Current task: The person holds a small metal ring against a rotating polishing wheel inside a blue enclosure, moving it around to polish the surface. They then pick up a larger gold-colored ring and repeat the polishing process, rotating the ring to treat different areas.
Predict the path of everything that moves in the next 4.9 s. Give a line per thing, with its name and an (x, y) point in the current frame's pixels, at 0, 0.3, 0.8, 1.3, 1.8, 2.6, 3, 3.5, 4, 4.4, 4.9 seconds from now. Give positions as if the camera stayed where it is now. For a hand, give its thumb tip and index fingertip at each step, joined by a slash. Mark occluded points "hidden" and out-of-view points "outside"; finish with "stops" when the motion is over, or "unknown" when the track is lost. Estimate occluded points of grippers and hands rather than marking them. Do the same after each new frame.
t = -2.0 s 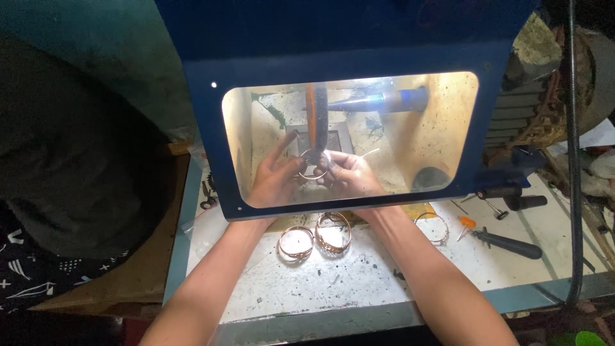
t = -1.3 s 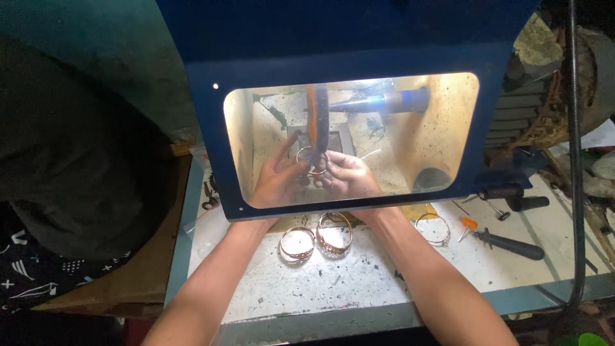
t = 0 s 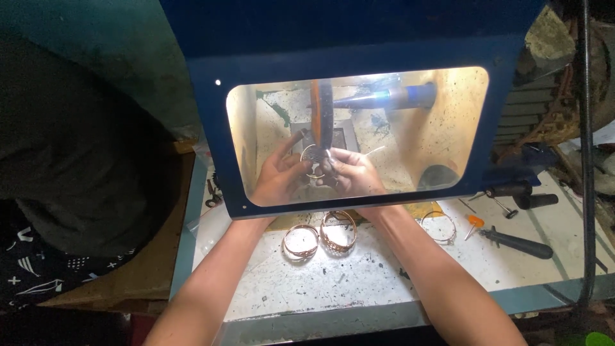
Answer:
thin metal bangle: (315, 161) (318, 158) (320, 160) (315, 155) (321, 156) (321, 161) (315, 160) (326, 195) (325, 216) stops
green polishing compound block: hidden hidden hidden hidden (333, 174) hidden hidden (333, 171) (331, 174) (322, 158) (320, 159)
left hand: (318, 164)/(306, 129) (311, 157)/(307, 147) (312, 156)/(309, 146) (305, 152)/(301, 140) (315, 157)/(311, 151) (306, 159)/(304, 148) (302, 155)/(299, 144) (321, 192)/(336, 184) (339, 204)/(343, 197) (336, 203)/(340, 194) (333, 201)/(339, 188)
right hand: (327, 158)/(317, 150) (329, 161)/(322, 152) (333, 158)/(324, 151) (324, 158)/(316, 150) (337, 155)/(326, 157) (333, 153)/(329, 147) (328, 154)/(323, 147) (338, 175)/(337, 161) (332, 182)/(330, 165) (317, 167)/(332, 142) (314, 161)/(337, 144)

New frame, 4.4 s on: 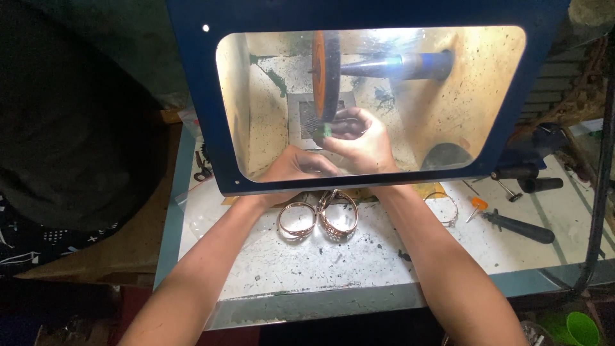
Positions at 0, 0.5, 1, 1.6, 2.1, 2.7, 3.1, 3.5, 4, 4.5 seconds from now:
thin metal bangle: (324, 197) (323, 197) (320, 196) (331, 163) (313, 134) (322, 133) (317, 131) (312, 130) (321, 128) (323, 131)
green polishing compound block: (324, 132) (321, 133) (330, 128) hidden hidden hidden hidden hidden (333, 158) (333, 158)
left hand: (338, 181)/(342, 172) (334, 179)/(341, 165) (336, 174)/(341, 164) (330, 157)/(335, 142) (301, 128)/(297, 122) (307, 129)/(307, 120) (298, 129)/(299, 120) (293, 126)/(292, 118) (307, 130)/(300, 109) (310, 129)/(299, 97)
right hand: (317, 142)/(335, 115) (315, 134)/(340, 117) (325, 131)/(349, 121) (334, 153)/(340, 143) (323, 147)/(317, 139) (332, 132)/(326, 123) (331, 129)/(322, 124) (334, 129)/(324, 124) (346, 128)/(333, 127) (329, 135)/(327, 130)

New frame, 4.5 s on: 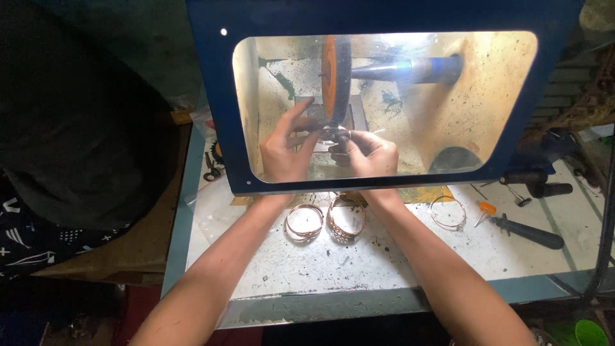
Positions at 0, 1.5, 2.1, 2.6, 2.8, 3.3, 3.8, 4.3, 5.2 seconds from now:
left hand: (319, 131)/(310, 99) (319, 130)/(314, 111) (334, 136)/(330, 125) (316, 130)/(318, 122) (319, 131)/(319, 123) (315, 126)/(311, 116) (320, 130)/(319, 123) (325, 130)/(327, 127) (304, 127)/(302, 117)

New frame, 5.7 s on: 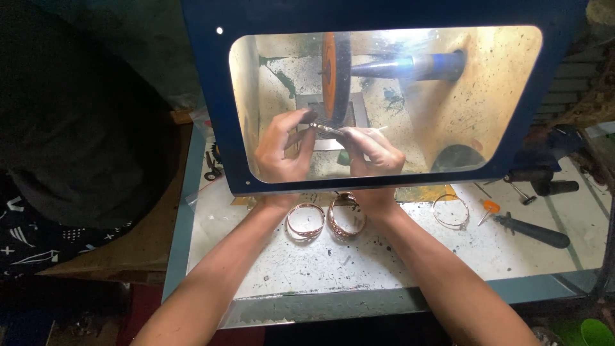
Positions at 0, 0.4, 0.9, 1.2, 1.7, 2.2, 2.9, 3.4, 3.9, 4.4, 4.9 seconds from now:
left hand: (315, 126)/(309, 112) (323, 130)/(315, 114) (318, 129)/(311, 107) (312, 127)/(303, 107) (304, 123)/(296, 101) (328, 134)/(327, 122) (320, 133)/(320, 124) (316, 128)/(315, 121) (311, 121)/(306, 108) (326, 130)/(321, 118) (328, 132)/(322, 116)

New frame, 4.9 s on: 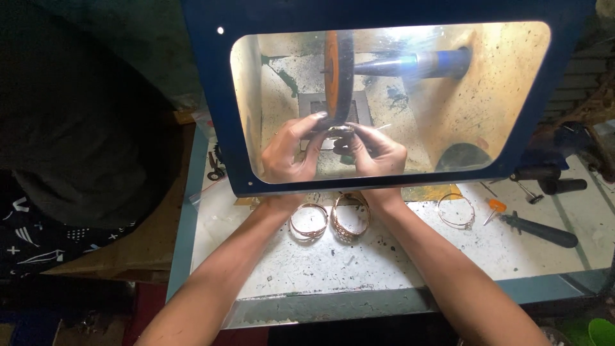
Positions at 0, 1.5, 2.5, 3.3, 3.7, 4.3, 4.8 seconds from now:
thin metal bangle: (335, 131) (334, 132) (326, 135) (325, 138) (329, 138) (326, 131) (321, 131)
left hand: (329, 131)/(322, 114) (327, 131)/(325, 121) (311, 124)/(311, 117) (313, 122)/(318, 122) (320, 126)/(323, 125) (313, 128)/(316, 125) (307, 125)/(311, 120)
right hand: (347, 131)/(344, 121) (340, 132)/(338, 130) (332, 129)/(326, 127) (319, 145)/(320, 143) (320, 144)/(322, 140) (333, 133)/(332, 133) (335, 127)/(330, 130)

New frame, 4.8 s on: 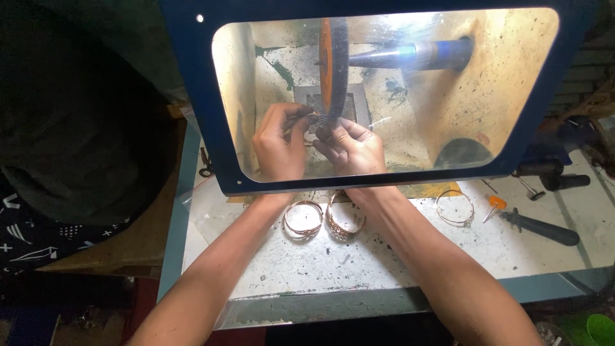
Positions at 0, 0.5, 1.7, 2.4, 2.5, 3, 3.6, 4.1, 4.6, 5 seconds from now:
thin metal bangle: (318, 123) (319, 123) (320, 130) (320, 133) (319, 135) (315, 140) (316, 144) (314, 145) (312, 146) (321, 138)
left hand: (303, 116)/(307, 111) (306, 116)/(308, 110) (309, 116)/(311, 128) (311, 120)/(313, 136) (310, 120)/(312, 136) (312, 143)/(310, 126) (317, 150)/(317, 133) (305, 144)/(312, 139) (306, 143)/(311, 148) (313, 134)/(317, 138)
right hand: (332, 118)/(327, 122) (336, 117)/(330, 121) (319, 131)/(322, 129) (318, 136)/(324, 127) (319, 137)/(328, 131) (317, 143)/(323, 141) (319, 145)/(321, 141) (310, 152)/(316, 141) (314, 149)/(316, 145) (325, 137)/(329, 138)

